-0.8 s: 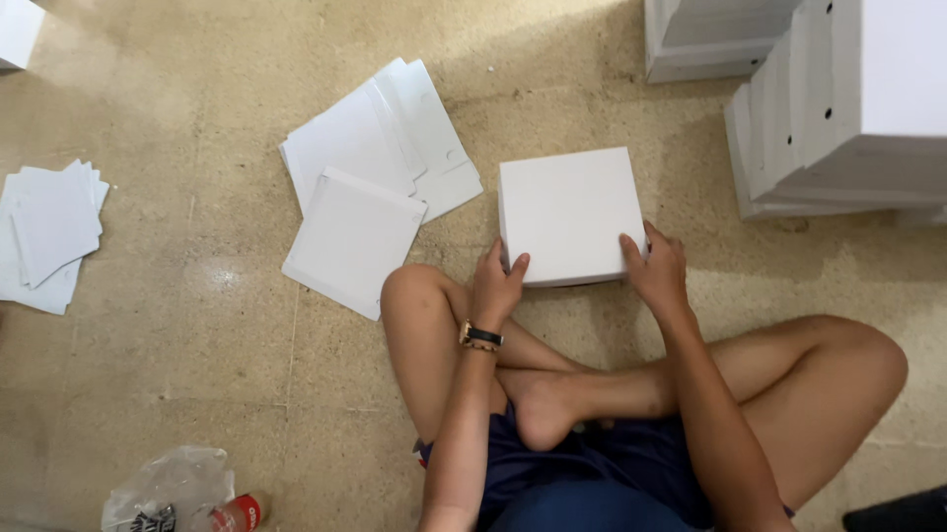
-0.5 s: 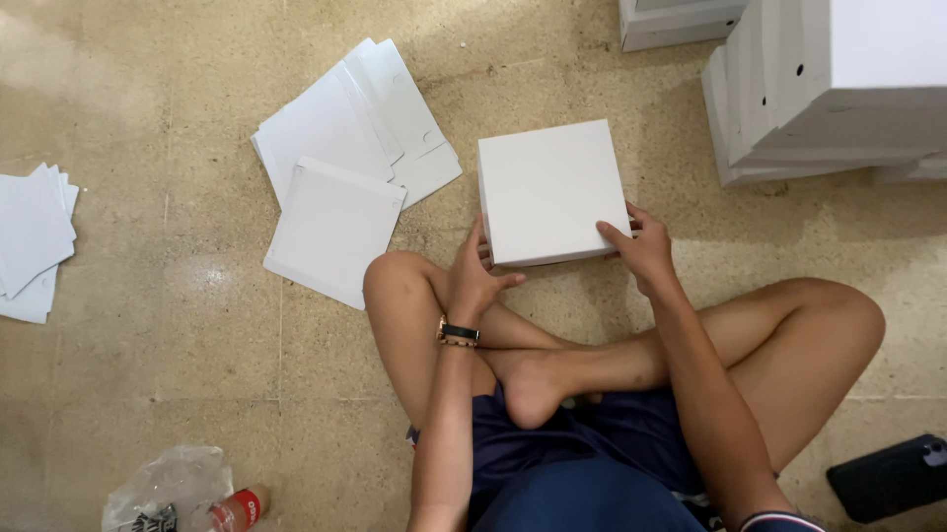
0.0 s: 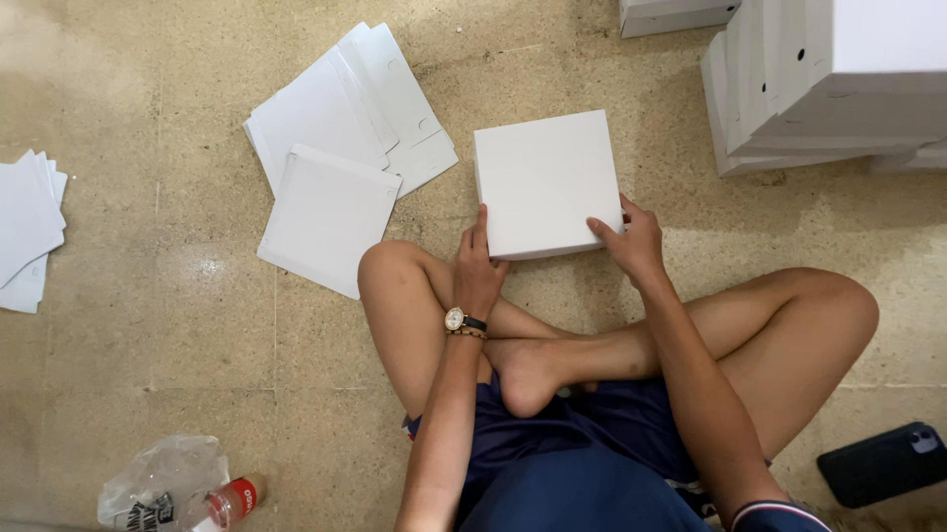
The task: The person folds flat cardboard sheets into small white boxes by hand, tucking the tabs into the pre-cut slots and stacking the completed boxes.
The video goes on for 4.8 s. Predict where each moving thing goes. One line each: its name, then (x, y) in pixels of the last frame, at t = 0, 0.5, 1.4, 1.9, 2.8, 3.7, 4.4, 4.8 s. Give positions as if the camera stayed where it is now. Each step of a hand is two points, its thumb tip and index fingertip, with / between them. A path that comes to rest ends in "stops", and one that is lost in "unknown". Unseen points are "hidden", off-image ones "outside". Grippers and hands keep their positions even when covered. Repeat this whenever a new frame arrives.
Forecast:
white cardboard box: (547, 185) (547, 187) (555, 200) (555, 203) (553, 207) stops
left hand: (506, 255)/(480, 206) (510, 249)/(474, 221) (501, 145)/(485, 144) (499, 152)/(488, 152) (527, 154)/(509, 143) (526, 156)/(502, 134) (520, 220)/(483, 208) (521, 222)/(488, 200)
right hand: (590, 218)/(619, 195) (590, 218)/(620, 196) (596, 136)/(614, 135) (599, 136)/(612, 133) (561, 147)/(581, 131) (584, 192)/(622, 163) (592, 200)/(620, 186) (589, 205)/(625, 186)

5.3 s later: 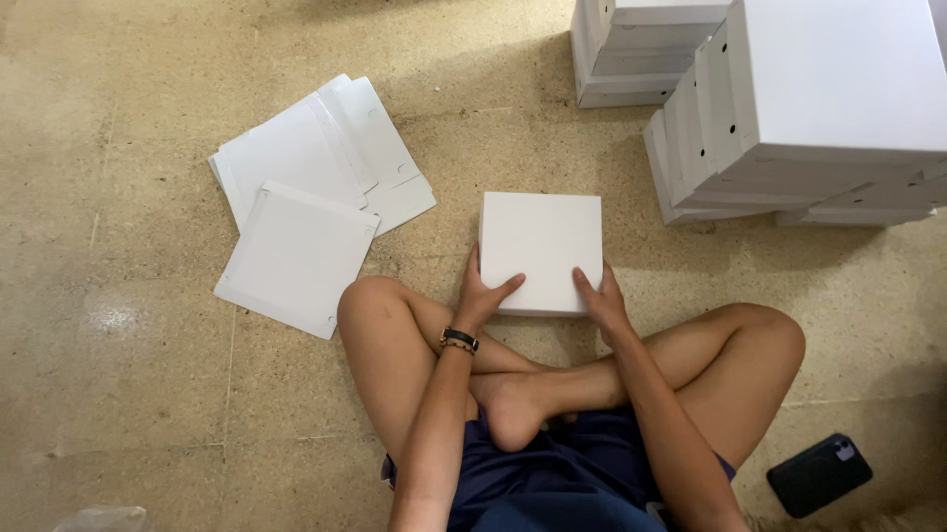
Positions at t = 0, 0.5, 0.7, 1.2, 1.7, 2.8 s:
white cardboard box: (540, 253) (543, 242) (545, 243) (560, 251) (552, 251) (547, 228)
left hand: (531, 270)/(479, 236) (529, 303)/(477, 229) (527, 298)/(481, 228) (521, 285)/(491, 227) (504, 245)/(486, 225) (478, 223)/(477, 233)
right hand: (571, 259)/(597, 254) (589, 251)/(604, 247) (587, 258)/(608, 247) (598, 299)/(613, 248) (592, 249)/(609, 238) (582, 258)/(588, 265)

